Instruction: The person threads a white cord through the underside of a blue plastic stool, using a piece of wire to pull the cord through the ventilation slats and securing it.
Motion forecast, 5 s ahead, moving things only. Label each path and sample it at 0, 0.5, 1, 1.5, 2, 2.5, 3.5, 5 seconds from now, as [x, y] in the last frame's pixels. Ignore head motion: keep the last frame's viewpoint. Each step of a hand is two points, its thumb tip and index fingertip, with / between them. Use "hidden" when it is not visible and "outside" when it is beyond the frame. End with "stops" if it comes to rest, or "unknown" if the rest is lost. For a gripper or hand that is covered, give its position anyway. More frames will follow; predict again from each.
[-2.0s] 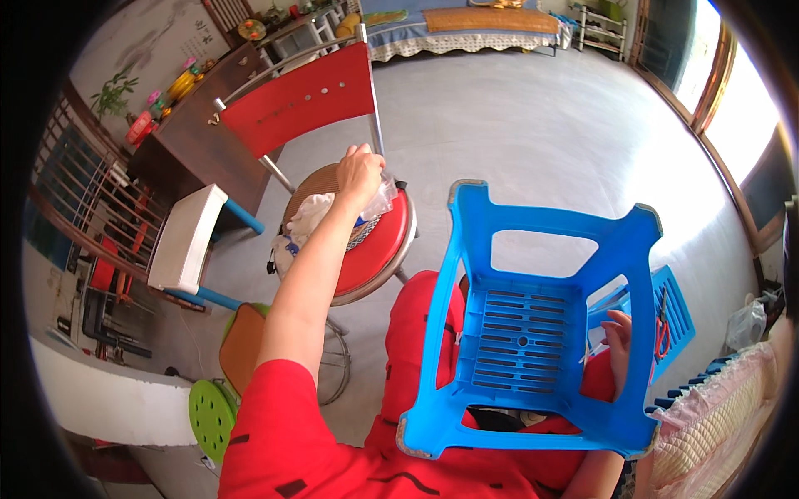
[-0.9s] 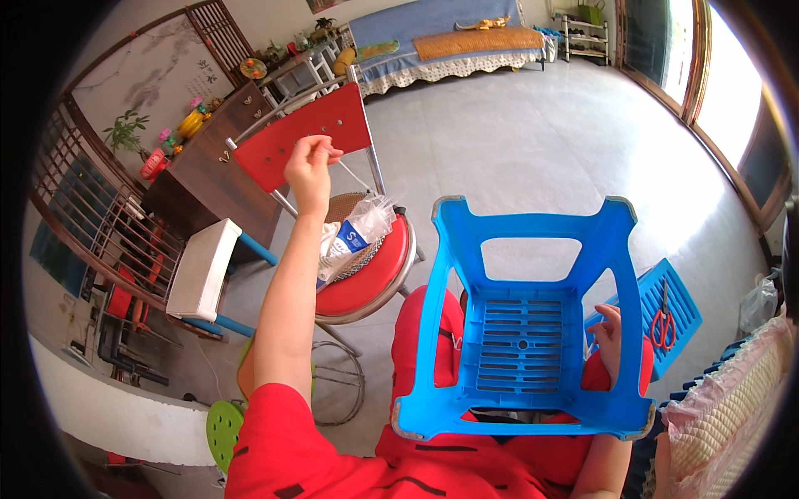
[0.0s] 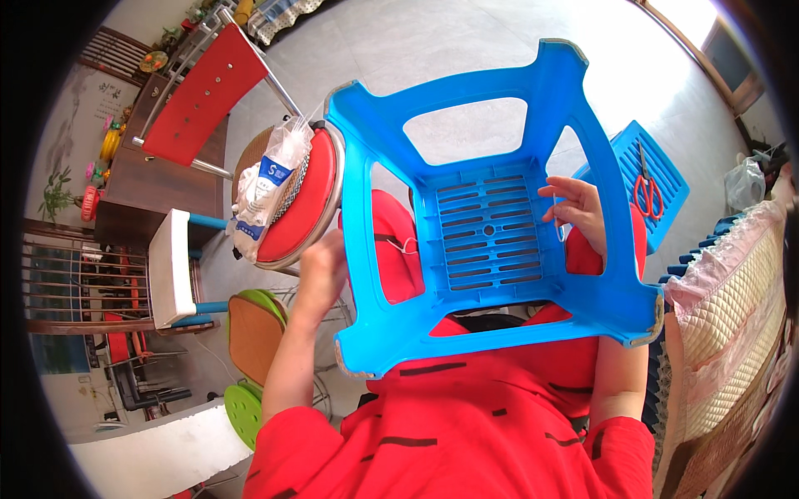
white zip tie: [331, 228] [389, 237] [440, 246] [509, 221] [505, 231] [517, 223] [459, 246] [464, 251]
white zip tie strap: [557, 222] [553, 234] [536, 239] [534, 232] [539, 240] [544, 233] [519, 238] [518, 242]
left hand: [349, 254]/[359, 248] [404, 243]/[402, 238] [444, 252]/[445, 246] [510, 232]/[509, 234] [529, 232]/[537, 229] [533, 233]/[540, 231] [427, 218]/[433, 207] [420, 253]/[436, 262]
right hand: [558, 206]/[549, 180] [549, 210]/[541, 185] [535, 225]/[522, 203] [533, 211]/[521, 205] [537, 218]/[526, 200] [539, 218]/[538, 212] [529, 216]/[523, 221] [538, 268]/[526, 250]

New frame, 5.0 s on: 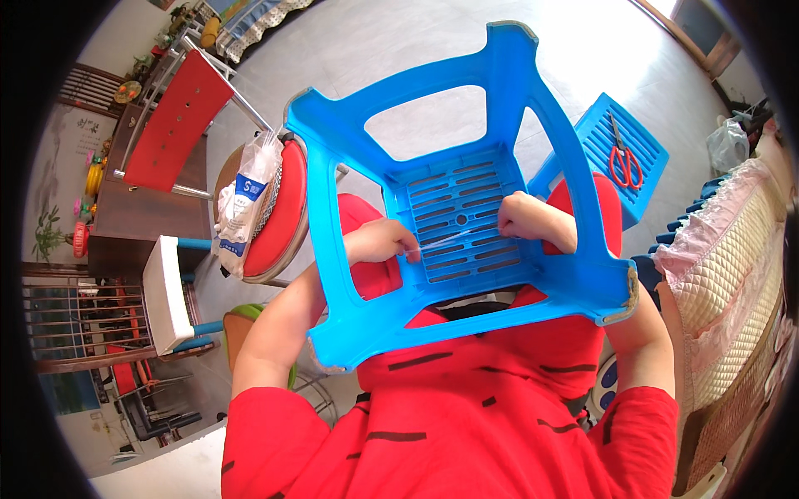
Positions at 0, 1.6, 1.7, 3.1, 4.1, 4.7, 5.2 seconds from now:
white zip tie: [439, 242] [463, 208] [463, 209] [469, 210] stops
left hand: [400, 249]/[416, 256] [446, 211]/[453, 204] [447, 211]/[454, 204] [457, 209]/[461, 204] [466, 207]/[469, 205] [469, 206]/[470, 205] [465, 212]/[463, 202]
right hand: [511, 251]/[497, 234] [490, 205]/[485, 204] [488, 208]/[483, 206] [480, 214]/[477, 212] [482, 212]/[481, 206] [481, 211]/[482, 205] [485, 215]/[484, 213]

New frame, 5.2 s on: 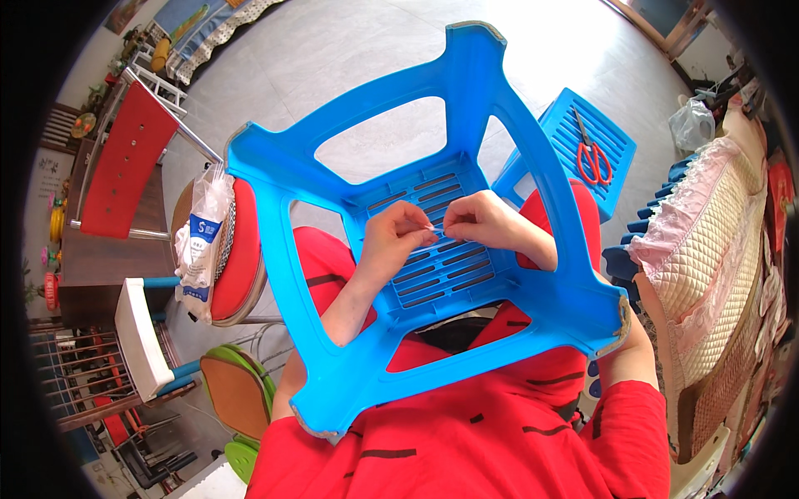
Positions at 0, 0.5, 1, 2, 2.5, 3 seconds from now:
white zip tie: [437, 231] [438, 230] [431, 227] [424, 240] stops
left hand: [429, 234]/[427, 223] [438, 234]/[434, 228] [437, 234]/[436, 226] [345, 277]/[357, 252] [362, 269]/[352, 244] [365, 274]/[362, 261]
right hand: [452, 235]/[449, 232] [450, 232]/[447, 231] [452, 235]/[450, 231] [518, 253]/[511, 206] [508, 234]/[503, 201] [505, 224]/[500, 210]

